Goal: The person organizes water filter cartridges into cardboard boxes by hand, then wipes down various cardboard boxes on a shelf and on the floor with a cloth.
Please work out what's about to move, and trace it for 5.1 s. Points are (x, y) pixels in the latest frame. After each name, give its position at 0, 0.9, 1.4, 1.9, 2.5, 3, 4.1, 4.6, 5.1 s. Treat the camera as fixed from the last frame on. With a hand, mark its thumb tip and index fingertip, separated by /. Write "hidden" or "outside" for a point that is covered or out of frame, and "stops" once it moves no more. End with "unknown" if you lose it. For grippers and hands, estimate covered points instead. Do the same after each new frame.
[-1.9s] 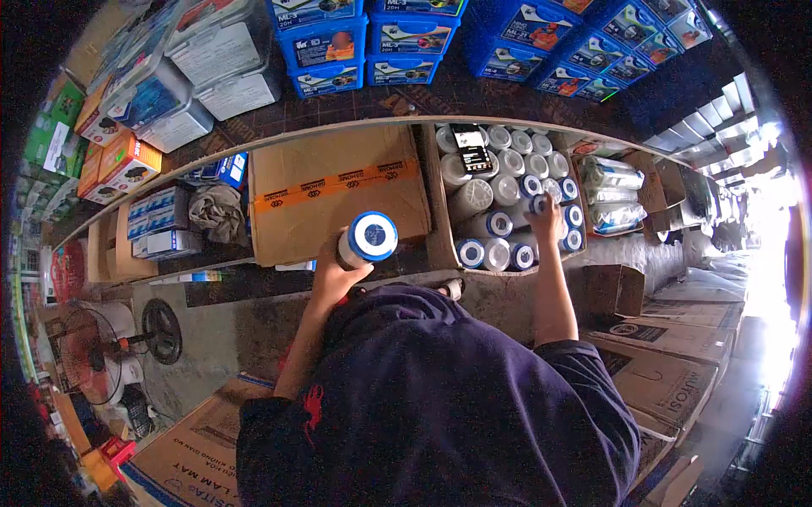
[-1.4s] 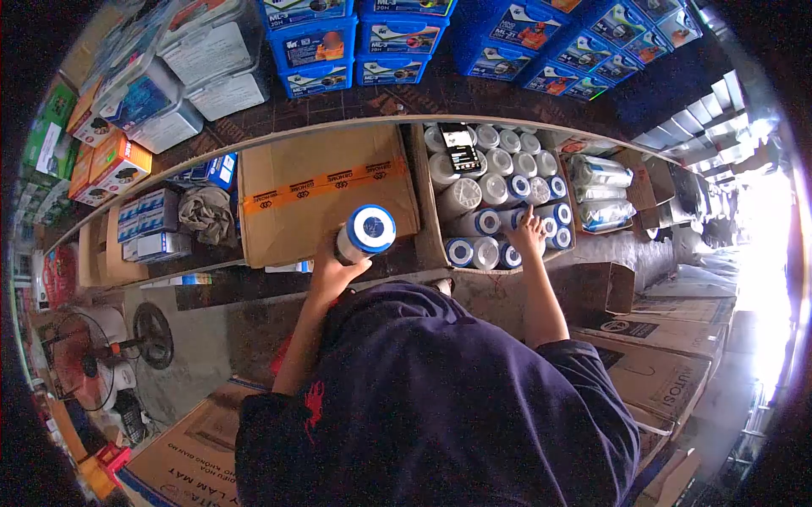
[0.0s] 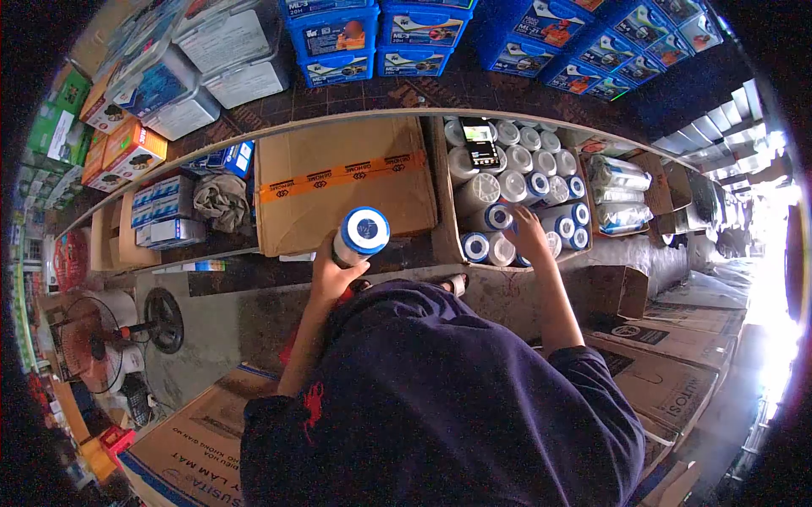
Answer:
white filter cartridge with blue cap: (360, 236) (484, 229) (514, 229) hidden hidden hidden hidden hidden hidden
grey-brown cloth: (222, 202) (222, 202) (222, 202) (222, 202) (222, 202) (217, 200) (355, 213) (385, 186) (387, 186)
red plastic stool: (289, 351) (289, 351) (289, 351) (289, 351) (289, 351) (289, 351) (289, 351) (289, 351) (304, 390)
left hand: (368, 264)/(349, 231) (482, 258)/(482, 195) (448, 271)/(465, 239) (443, 268)/(459, 239) (311, 220)/(297, 205) (242, 190)/(215, 186) (350, 246)/(344, 219) (355, 356)/(346, 348) (332, 367)/(309, 363)
right hand: (497, 245)/(501, 211) (494, 264)/(529, 204) (542, 236)/(566, 228) (463, 224)/(493, 192) (439, 237)/(456, 208) (423, 272)/(429, 245) (352, 226)/(351, 220) (366, 232)/(377, 192) (372, 224)/(381, 189)

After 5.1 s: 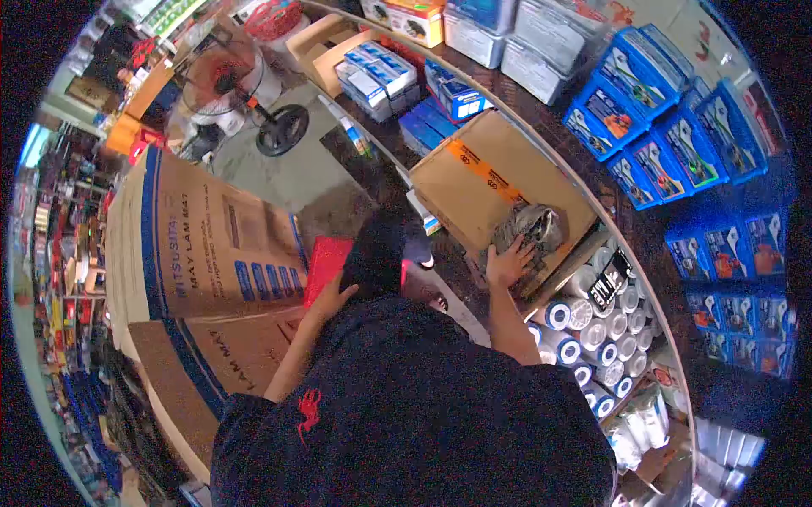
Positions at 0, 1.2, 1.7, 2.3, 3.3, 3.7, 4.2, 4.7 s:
red plastic stool: (336, 270) (381, 224) (388, 246) (394, 252) (396, 257) (402, 267) stops
left hand: (360, 287)/(349, 266) (339, 209)/(333, 212) (326, 210)/(324, 218) (327, 214)/(327, 222) (369, 285)/(374, 288) (385, 257)/(388, 255) (442, 205)/(455, 186) (445, 206)/(454, 186)
right hand: (494, 246)/(525, 234) (389, 243)/(396, 238) (356, 250)/(362, 245) (371, 260)/(375, 257) (422, 272)/(427, 270) (453, 302)/(457, 312) (449, 335)/(450, 342) (452, 320)/(452, 326)

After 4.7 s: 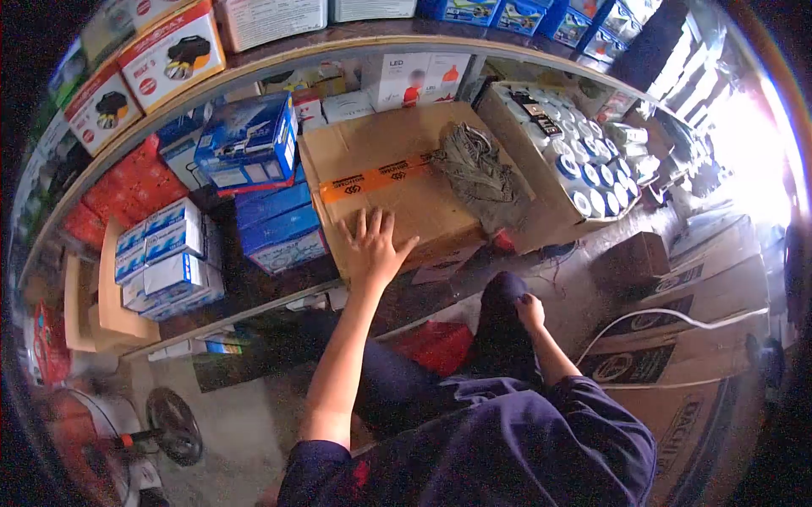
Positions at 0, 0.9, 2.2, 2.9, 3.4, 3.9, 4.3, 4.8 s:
grey-brown cloth: (480, 172) (469, 164) (481, 169) (472, 165) (479, 175) (479, 175) (479, 175) (458, 142)
left hand: (413, 237)/(388, 214) (479, 198)/(471, 189) (638, 309)/(639, 299) (614, 338)/(612, 331) (407, 193)/(406, 171) (387, 188)/(380, 175) (354, 158)/(342, 143) (330, 155)/(319, 141)
right hand: (517, 298)/(521, 300) (464, 177)/(477, 157) (467, 179)/(476, 157) (464, 180)/(474, 157) (363, 429)/(352, 407) (375, 463)/(367, 451) (470, 290)/(463, 277) (441, 143)/(451, 121)

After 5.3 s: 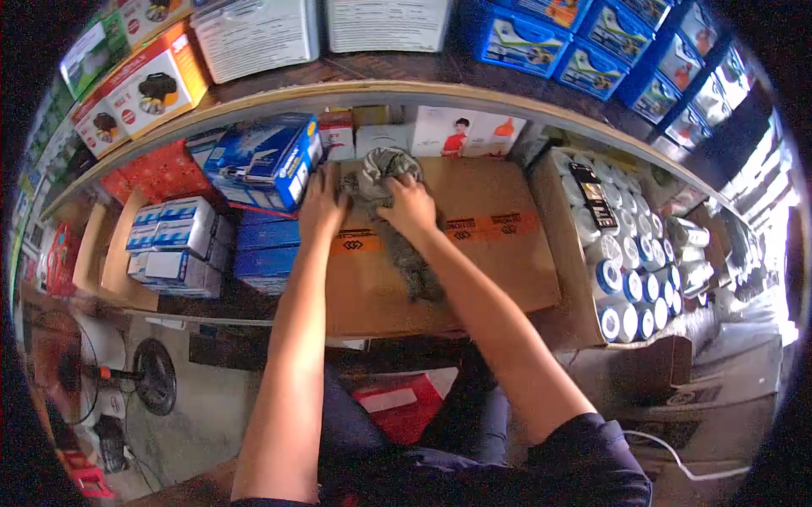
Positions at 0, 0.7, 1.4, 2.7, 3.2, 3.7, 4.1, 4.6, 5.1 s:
grey-brown cloth: (393, 203) (435, 186) (511, 212) (366, 249) (457, 279) (511, 270) (347, 306) (497, 279) (524, 251)
left hand: (344, 192)/(329, 165) (351, 187)/(327, 162) (355, 189)/(325, 165) (357, 262)/(350, 228) (464, 301)/(466, 262) (512, 291)/(517, 255) (346, 329)/(335, 292) (505, 303)/(509, 263) (528, 257)/(535, 226)
right hand: (380, 211)/(393, 181) (418, 192)/(433, 170) (504, 188)/(524, 175) (538, 260)/(544, 255) (569, 268)/(554, 265) (567, 267)/(553, 265) (563, 265)/(551, 266) (562, 265)/(550, 264) (558, 261)/(551, 260)

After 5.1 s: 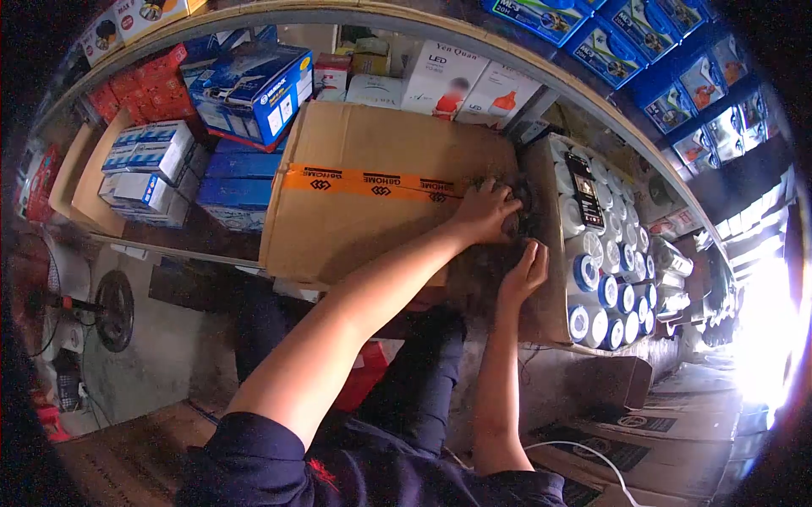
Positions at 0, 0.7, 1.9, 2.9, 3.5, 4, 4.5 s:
grey-brown cloth: (501, 228) (442, 164) (338, 259) (501, 222) (430, 165) (335, 154) (323, 246)
left hand: (505, 236)/(518, 204) (436, 161)/(439, 126) (326, 279)/(327, 238) (507, 211)/(516, 180) (421, 153)/(427, 121) (315, 149)/(317, 109) (303, 262)/(315, 222)

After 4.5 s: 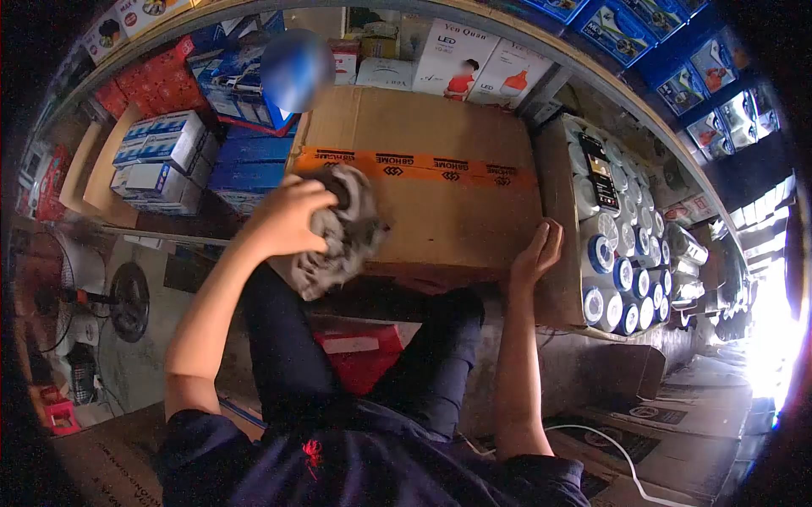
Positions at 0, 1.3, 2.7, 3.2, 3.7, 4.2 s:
grey-brown cloth: (335, 226) (462, 150) (405, 239) (517, 214) (445, 143) (355, 134)
left hand: (315, 242)/(327, 202) (464, 136)/(465, 104) (399, 243)/(403, 207) (525, 207)/(531, 176) (442, 129)/(446, 101) (336, 129)/(335, 91)

